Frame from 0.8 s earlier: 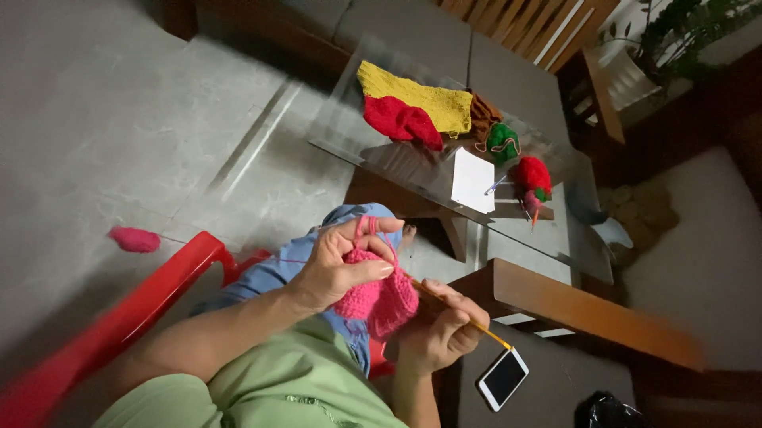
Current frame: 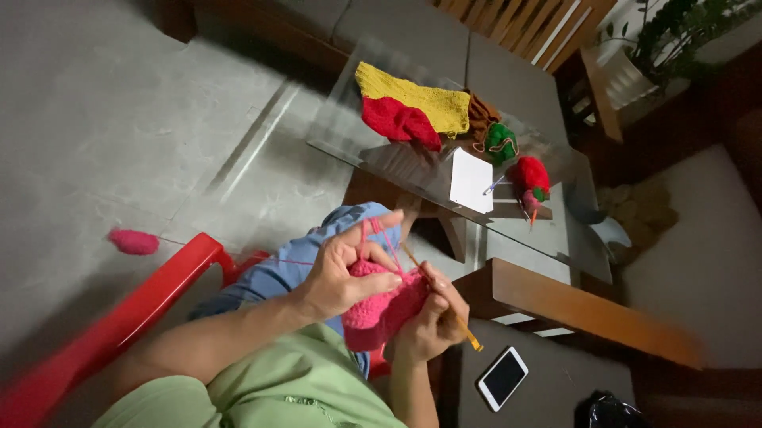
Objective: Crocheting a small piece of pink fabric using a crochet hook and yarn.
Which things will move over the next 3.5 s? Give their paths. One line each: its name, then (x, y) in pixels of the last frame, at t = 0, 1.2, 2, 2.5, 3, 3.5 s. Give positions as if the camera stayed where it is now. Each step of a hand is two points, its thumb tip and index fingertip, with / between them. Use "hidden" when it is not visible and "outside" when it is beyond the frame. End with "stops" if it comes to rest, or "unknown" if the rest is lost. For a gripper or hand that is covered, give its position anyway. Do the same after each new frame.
golden-orange crochet hook: (443, 298) (452, 289) (435, 311) (434, 305) (424, 310) (460, 332)
left hand: (398, 280)/(401, 216) (394, 280)/(391, 199) (391, 274)/(397, 244) (393, 282)/(384, 192) (401, 287)/(391, 195) (393, 278)/(398, 201)
right hand: (440, 301)/(438, 284) (460, 293)/(450, 283) (447, 328)/(455, 312) (434, 311)/(431, 299) (406, 304)/(429, 312) (460, 337)/(455, 323)

